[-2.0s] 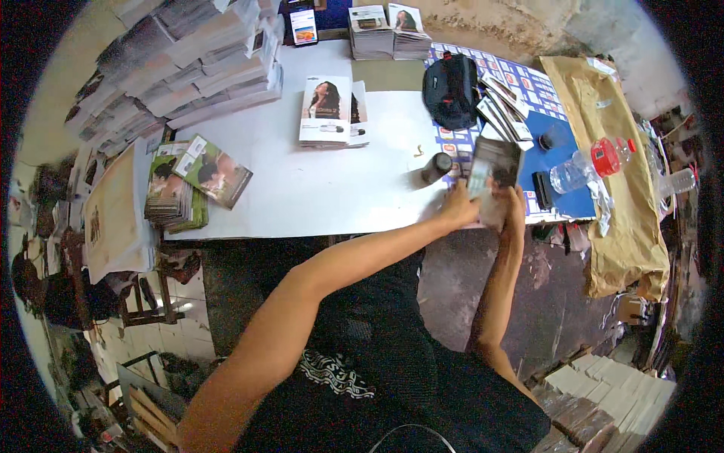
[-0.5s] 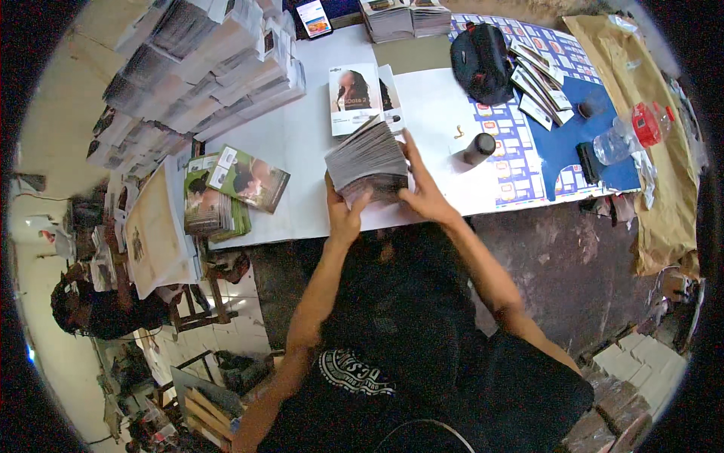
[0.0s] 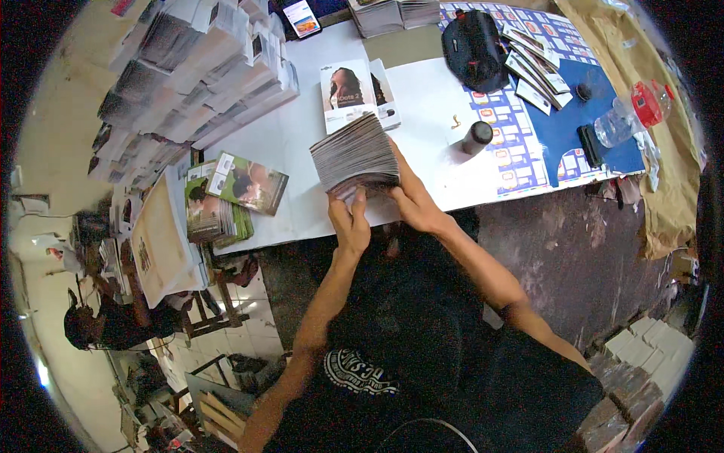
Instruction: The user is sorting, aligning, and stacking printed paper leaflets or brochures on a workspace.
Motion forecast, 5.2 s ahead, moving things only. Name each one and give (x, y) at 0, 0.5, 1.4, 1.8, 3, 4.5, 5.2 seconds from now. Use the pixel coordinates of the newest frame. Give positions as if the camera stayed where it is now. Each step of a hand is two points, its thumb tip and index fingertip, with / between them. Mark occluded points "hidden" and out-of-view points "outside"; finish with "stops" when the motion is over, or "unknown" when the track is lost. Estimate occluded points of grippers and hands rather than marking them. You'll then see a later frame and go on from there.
thick stack of white leaflets: (356, 162) (334, 223) (350, 170) (350, 163) (296, 166) (270, 123) (271, 123)
thick stack of white leaflets: (352, 92) (352, 92) (352, 92) (352, 92) (352, 92) (352, 92) (355, 116)
left hand: (362, 188)/(353, 177) (332, 200)/(362, 190) (348, 186)/(325, 155) (350, 199)/(337, 173) (281, 157)/(278, 145) (252, 103)/(266, 99) (350, 92)/(357, 96)
right hand: (392, 188)/(392, 136) (380, 227)/(376, 147) (367, 167)/(354, 140) (377, 187)/(381, 138) (310, 164)/(323, 148) (384, 152)/(397, 131) (368, 87)/(368, 99)

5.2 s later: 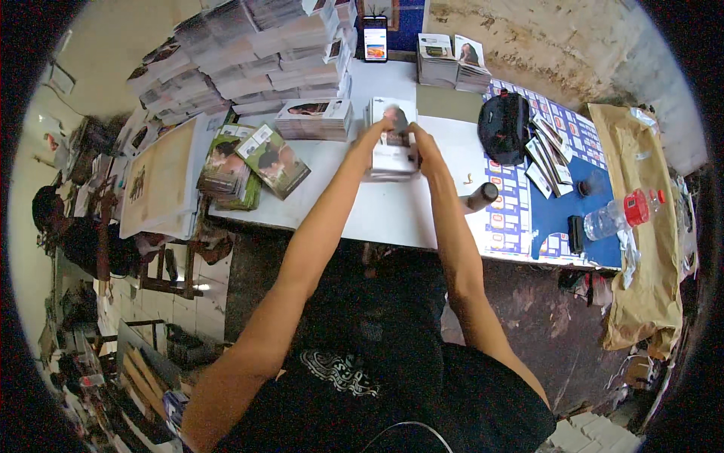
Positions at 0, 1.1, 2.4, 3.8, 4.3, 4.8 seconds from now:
thick stack of white leaflets: (393, 140) (388, 184) (362, 196) (382, 191) (371, 197) (367, 183)
loose bunch of white leaflets: (550, 161) (550, 161) (550, 161) (408, 135) (388, 175) hidden
left hand: (391, 121)/(395, 127) (377, 204)/(369, 163) (351, 188)/(346, 180) (378, 182)/(364, 182) (385, 176)/(381, 176) (374, 220)/(371, 192)
right hand: (408, 123)/(402, 133) (405, 211)/(408, 183) (456, 177)/(473, 151) (419, 167)/(426, 141) (399, 199)/(419, 178) (391, 212)/(404, 164)

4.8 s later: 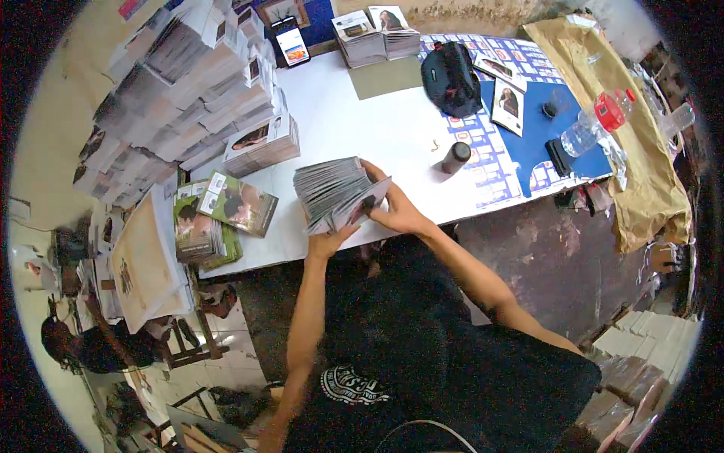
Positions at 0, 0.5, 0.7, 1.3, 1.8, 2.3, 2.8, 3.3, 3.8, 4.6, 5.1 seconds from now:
thick stack of white leaflets: (336, 195) (337, 199) (328, 182) (356, 191) (352, 193) (354, 189) (347, 193) (342, 179) (359, 177) (359, 183) (369, 190)
thin bundle of white leaflets: (500, 72) (500, 72) (500, 72) (500, 72) (500, 72) (501, 72) (485, 33) (345, 179) hidden hidden hidden
left hand: (358, 223)/(344, 196) (351, 216)/(342, 206) (328, 190)/(319, 177) (348, 183)/(339, 183) (343, 186)/(336, 183) (349, 183)/(336, 180) (341, 185)/(329, 184) (330, 161)/(342, 173) (353, 177)/(343, 161) (362, 223)/(317, 171) (369, 229)/(324, 170)
right hand: (371, 210)/(366, 157) (365, 210)/(364, 166) (361, 210)/(360, 170) (495, 98)/(508, 101) (498, 100)/(504, 91) (501, 76)/(502, 67) (495, 45)/(498, 36) (342, 209)/(340, 175) (378, 171)/(383, 137) (376, 205)/(374, 170) (391, 198)/(376, 177)

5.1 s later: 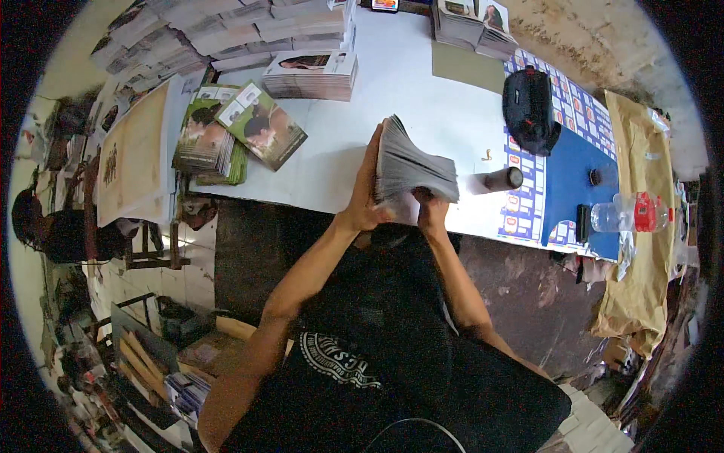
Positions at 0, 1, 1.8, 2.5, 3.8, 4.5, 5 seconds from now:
thick stack of white leaflets: (413, 170) (410, 166) (400, 169) (398, 169) (392, 174) stops
left hand: (401, 212)/(375, 128) (404, 196)/(375, 135) (386, 257)/(341, 180) (377, 233)/(341, 189) (372, 228)/(345, 187) (369, 232)/(338, 191) (366, 230)/(338, 188)
right hand: (433, 189)/(420, 158) (427, 191)/(429, 162) (394, 205)/(418, 177) (391, 198)/(407, 174) (392, 196)/(408, 174) stops

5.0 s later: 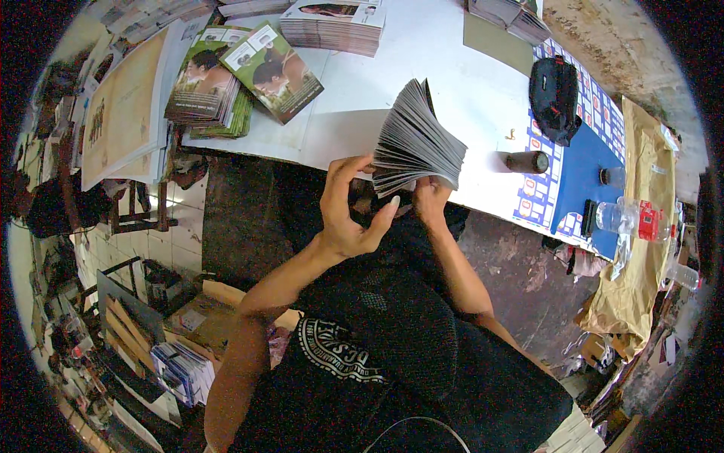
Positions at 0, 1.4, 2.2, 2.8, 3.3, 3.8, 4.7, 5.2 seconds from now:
left hand: (389, 199)/(365, 148) (386, 192)/(365, 145) (391, 193)/(366, 149) (391, 186)/(367, 144) (391, 187)/(367, 138) (392, 182)/(363, 144) (390, 192)/(350, 142) (396, 200)/(360, 148)

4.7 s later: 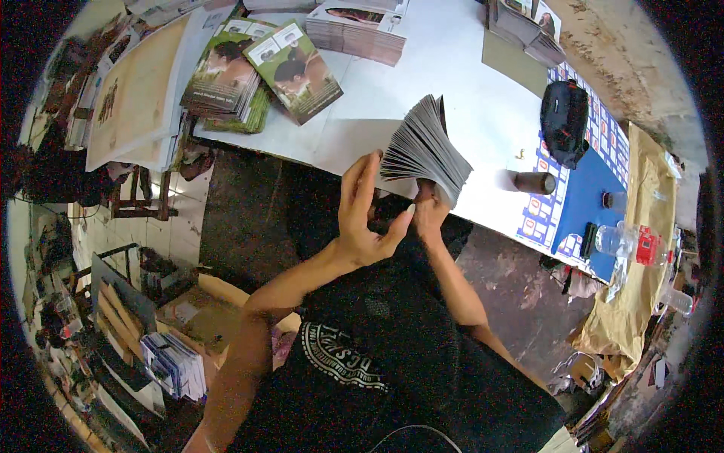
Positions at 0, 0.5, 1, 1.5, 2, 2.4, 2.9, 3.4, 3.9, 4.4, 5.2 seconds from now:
left hand: (402, 202)/(369, 149) (407, 210)/(379, 156) (405, 212)/(382, 164) (401, 200)/(379, 162) (401, 200)/(377, 150) (404, 200)/(382, 145) (402, 194)/(381, 145) (400, 195)/(381, 152) (398, 196)/(376, 144) (402, 196)/(384, 137) (401, 195)/(379, 137)
right hand: (415, 172)/(431, 159) (414, 170)/(440, 156) (412, 170)/(439, 153) (414, 169)/(438, 149) (413, 168)/(446, 148) (417, 167)/(439, 150) (418, 167)/(438, 148) (421, 165)/(447, 144) (421, 167)/(443, 148) stops

